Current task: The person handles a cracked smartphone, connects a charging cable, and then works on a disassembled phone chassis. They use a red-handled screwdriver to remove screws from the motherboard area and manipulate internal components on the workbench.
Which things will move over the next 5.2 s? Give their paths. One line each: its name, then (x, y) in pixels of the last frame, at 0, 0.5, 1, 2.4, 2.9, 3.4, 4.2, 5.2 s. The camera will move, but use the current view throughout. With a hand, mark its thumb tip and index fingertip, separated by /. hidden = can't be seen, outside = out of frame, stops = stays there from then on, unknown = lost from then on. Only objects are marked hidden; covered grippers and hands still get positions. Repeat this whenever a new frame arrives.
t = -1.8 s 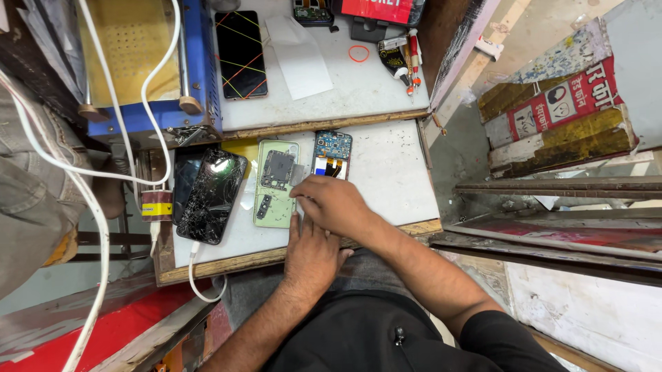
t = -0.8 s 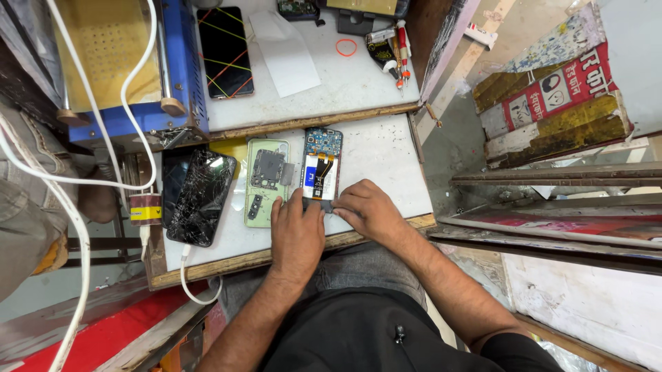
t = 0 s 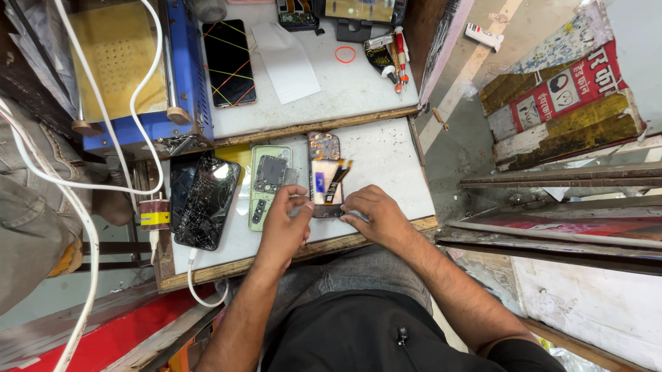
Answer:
disassembled phone chassis: (326, 176) (325, 177) (335, 181) stops
red-handled screwdriver: (401, 55) (401, 55) (401, 55) (401, 55) (401, 55) (400, 53) (411, 58) (229, 208)
left hand: (315, 205)/(309, 191) (317, 202)/(310, 179) (326, 207)/(321, 188) (319, 210)/(317, 198) (323, 218)/(319, 205) (325, 224)/(320, 209) (327, 224)/(321, 207) (247, 213)/(198, 190)
right hand: (343, 221)/(345, 209) (344, 224)/(345, 207) (348, 200)/(355, 192) (345, 216)/(347, 217) (339, 224)/(335, 215) (406, 87)/(402, 69) (394, 93)/(398, 81) (329, 215)/(319, 202)

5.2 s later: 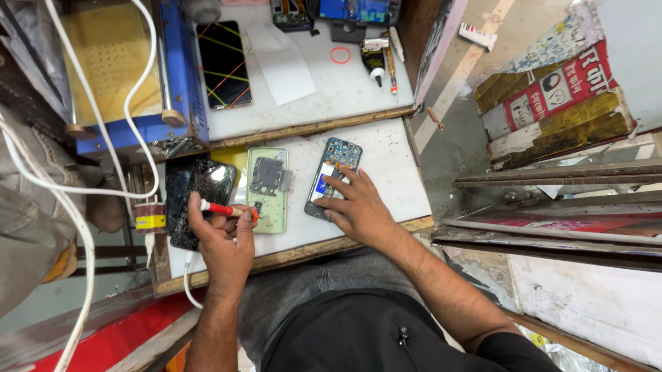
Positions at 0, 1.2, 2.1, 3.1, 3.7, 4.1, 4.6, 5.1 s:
red-handled screwdriver: (228, 211) (251, 198) (271, 192) (278, 188) (279, 188) hidden hidden hidden
left hand: (246, 215)/(197, 193) (262, 201)/(233, 184) (287, 193)/(247, 169) (293, 189)/(256, 165) (293, 191)/(260, 168) (313, 206)/(309, 187) (309, 201)/(316, 181) (310, 202)/(313, 177)

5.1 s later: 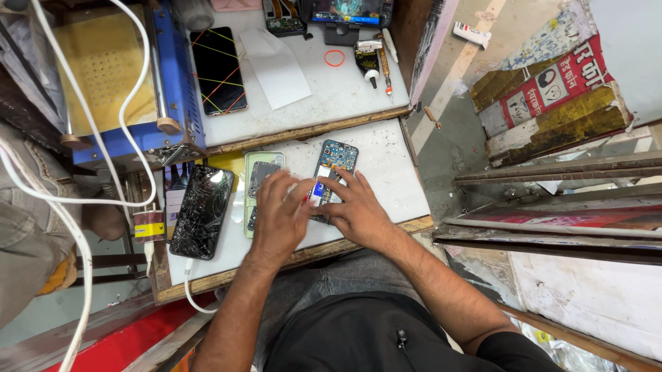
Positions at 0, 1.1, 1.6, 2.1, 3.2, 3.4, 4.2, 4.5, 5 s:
red-handled screwdriver: hidden hidden hidden hidden (214, 265) (223, 256) (182, 194) (212, 239) (191, 241)
cracked black smartphone: (202, 212) (202, 212) (202, 212) (202, 212) (224, 227) (231, 221) (230, 220) (232, 221) (198, 213)
left hand: (309, 205)/(312, 180) (310, 203)/(317, 183) (313, 204)/(317, 187) (310, 203)/(317, 184) (247, 262)/(204, 257) (254, 256)/(211, 252) (183, 198)/(175, 182) (242, 247)/(202, 227) (223, 245)/(177, 230)

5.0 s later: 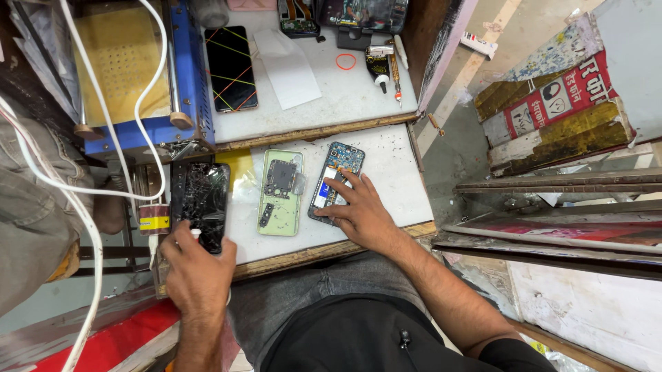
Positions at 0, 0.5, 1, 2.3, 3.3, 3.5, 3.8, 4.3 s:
red-handled screwdriver: (195, 237) (248, 220) (264, 206) (314, 200) (314, 201) (320, 204) hidden hidden
left hand: (227, 241)/(182, 224) (258, 218)/(238, 206) (275, 204)/(249, 184) (324, 197)/(300, 173) (323, 200)/(300, 175) (331, 205)/(309, 179) (346, 220)/(345, 199) (343, 222)/(368, 209)
right hand: (335, 221)/(318, 215) (332, 234)/(324, 210) (337, 223)/(329, 203) (342, 226)/(327, 201) (342, 225)/(328, 202) (341, 225)/(329, 203) (344, 223)/(331, 205) (345, 223)/(335, 207)

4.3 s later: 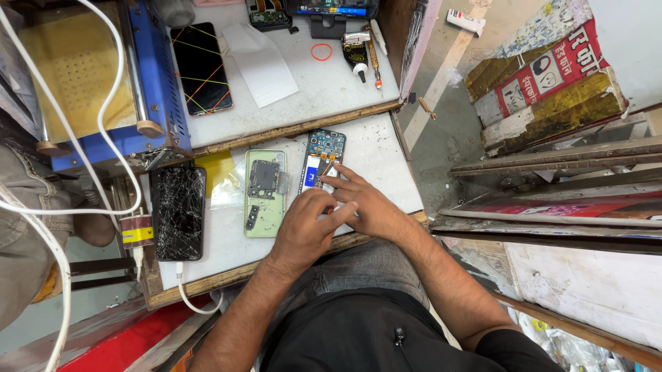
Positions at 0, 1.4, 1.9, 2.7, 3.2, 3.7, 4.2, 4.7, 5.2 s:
red-handled screwdriver: hidden hidden hidden hidden hidden (237, 213) (239, 204) (279, 201) (280, 199)
left hand: (335, 218)/(358, 203) (336, 214)/(353, 197) (344, 215)/(357, 198) (339, 217)/(361, 205) (337, 220)/(359, 207) (248, 213)/(215, 196) (248, 203)/(215, 187) (294, 200)/(259, 177) (294, 197)/(259, 175)
right hand: (339, 218)/(327, 203) (344, 216)/(324, 198) (342, 215)/(328, 203) (341, 217)/(331, 207) (337, 215)/(331, 208) (341, 204)/(330, 198) (345, 205)/(334, 200) (338, 214)/(328, 205) (335, 212)/(327, 204)

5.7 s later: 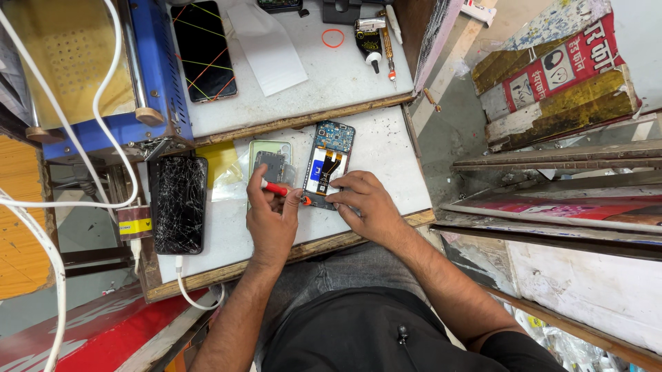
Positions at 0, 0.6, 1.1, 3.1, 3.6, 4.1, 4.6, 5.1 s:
red-handled screwdriver: (284, 192) (314, 205) hidden hidden hidden hidden hidden hidden
left hand: (298, 192)/(264, 168) (322, 214)/(333, 198) (318, 211)/(328, 193) (322, 208)/(336, 194) (327, 210)/(335, 194) (319, 208)/(332, 193) (319, 205)/(328, 187) (320, 206)/(329, 187)

